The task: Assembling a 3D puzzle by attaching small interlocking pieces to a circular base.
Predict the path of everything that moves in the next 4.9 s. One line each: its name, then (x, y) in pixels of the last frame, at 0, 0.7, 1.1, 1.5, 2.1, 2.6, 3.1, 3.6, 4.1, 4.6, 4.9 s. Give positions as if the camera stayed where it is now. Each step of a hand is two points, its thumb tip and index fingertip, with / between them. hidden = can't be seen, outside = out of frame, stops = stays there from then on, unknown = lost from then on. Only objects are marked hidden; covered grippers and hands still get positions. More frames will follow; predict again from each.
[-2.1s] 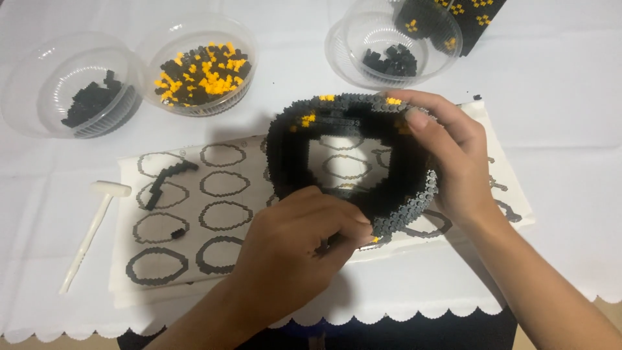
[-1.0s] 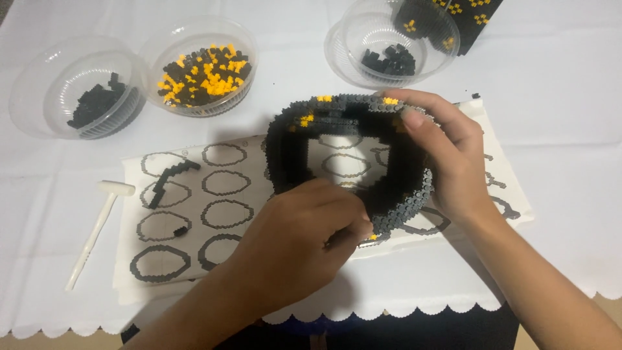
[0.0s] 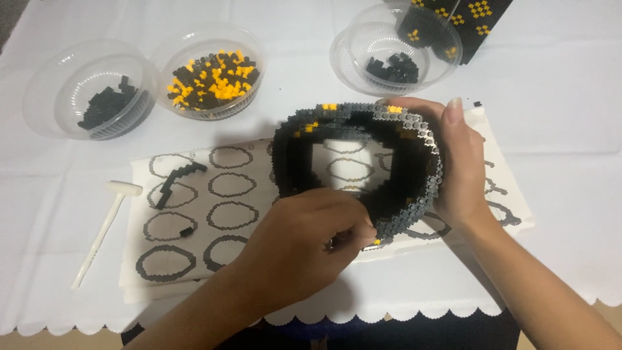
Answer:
left hand: (366, 224)/(355, 237) (366, 223)/(353, 239) (367, 225)/(359, 239) (369, 224)/(358, 239) (366, 227)/(356, 239) (370, 227)/(379, 212) (374, 228)/(372, 220) (374, 229)/(378, 217) (374, 237)/(375, 217) (364, 243)/(376, 216) (356, 238)/(381, 213)
right hand: (454, 100)/(388, 107) (461, 97)/(388, 106) (462, 97)/(389, 107) (462, 95)/(387, 106) (471, 100)/(390, 109) (469, 101)/(387, 109) (471, 100)/(388, 109) (477, 100)/(393, 109) stops

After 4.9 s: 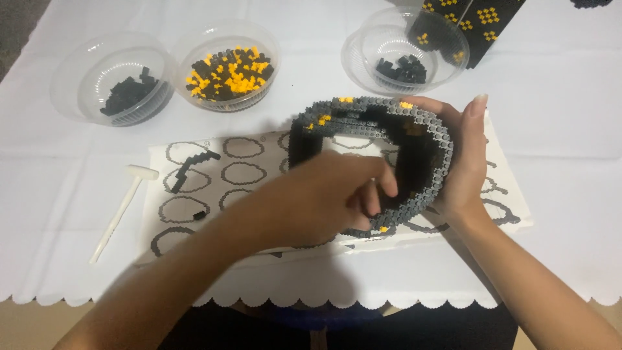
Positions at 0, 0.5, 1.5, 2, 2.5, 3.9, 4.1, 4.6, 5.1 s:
black and yellow ring-shaped brick assembly: (370, 167) (370, 166) (370, 163) (367, 166) (372, 164) (367, 165) (366, 164) (335, 133) (340, 133)
small white mallet: (121, 207) (121, 207) (378, 265) (362, 261) (368, 256) (114, 185) stops
left hand: (362, 224)/(387, 201) (175, 197)/(163, 173) (353, 297)/(363, 286) (335, 290)/(349, 277) (339, 281)/(349, 268) (290, 137)/(317, 116) (288, 147)/(319, 117) (266, 115)/(285, 83) (271, 124)/(292, 87)
right hand: (483, 99)/(403, 106) (474, 99)/(401, 107) (473, 93)/(404, 103) (472, 98)/(400, 105) (478, 93)/(405, 102) (471, 95)/(398, 102) (472, 92)/(397, 103) (438, 58)/(370, 69) (428, 72)/(370, 74)

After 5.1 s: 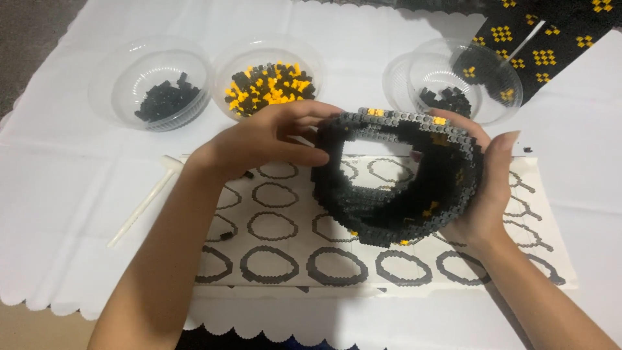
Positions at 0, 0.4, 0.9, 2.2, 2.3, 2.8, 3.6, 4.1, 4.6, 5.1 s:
small black brick: hidden hidden hidden hidden hidden hidden hidden hidden (121, 57) (310, 110)
left hand: (324, 159)/(346, 118) (324, 158)/(343, 118) (325, 158)/(345, 118) (273, 110)/(286, 101) (257, 93)/(270, 87) (260, 103)/(276, 80) (157, 112)/(164, 99) (152, 110)/(171, 114) (134, 63)/(126, 55) (311, 116)/(312, 103)
right hand: (511, 129)/(433, 115) (481, 134)/(431, 112) (466, 133)/(435, 118) (467, 134)/(437, 120) (467, 134)/(435, 119) (464, 133)/(431, 117) (460, 134)/(424, 116) (459, 134)/(428, 118) (459, 135)/(430, 118) (466, 129)/(433, 113)

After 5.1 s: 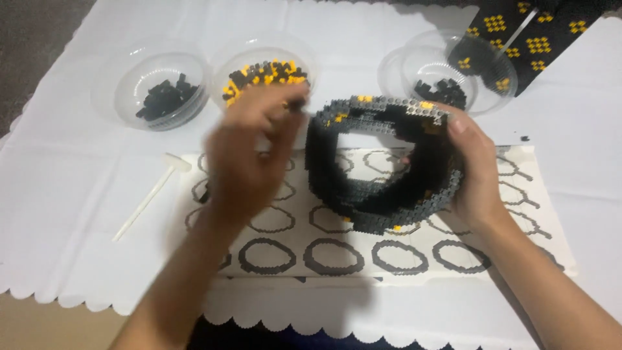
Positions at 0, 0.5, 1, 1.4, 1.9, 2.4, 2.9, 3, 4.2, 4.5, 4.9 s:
small black brick: (294, 104) (327, 133) (331, 140) (309, 130) (247, 116) (197, 103) (194, 98) (195, 98) (372, 220) (383, 223) (386, 219)
left hand: (296, 110)/(296, 98) (319, 139)/(330, 126) (323, 142)/(332, 132) (304, 134)/(309, 125) (244, 118)/(257, 106) (200, 106)/(208, 92) (202, 103)/(196, 89) (201, 103)/(198, 89) (363, 215)/(370, 210) (379, 218)/(382, 216) (379, 217)/(381, 214)

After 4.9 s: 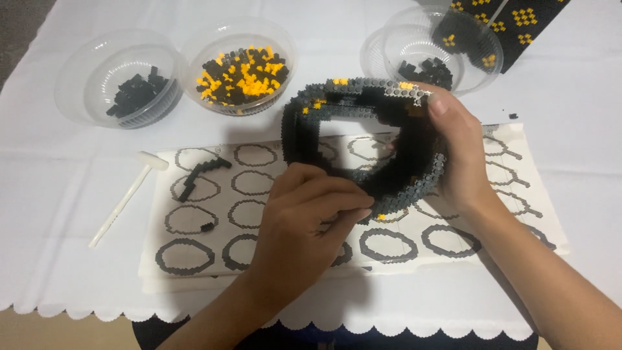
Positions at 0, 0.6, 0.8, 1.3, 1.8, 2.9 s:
left hand: (366, 205)/(368, 202) (363, 207)/(369, 207) (354, 209)/(361, 220) (380, 216)/(381, 202) (385, 217)/(386, 198) (387, 228)/(385, 197)

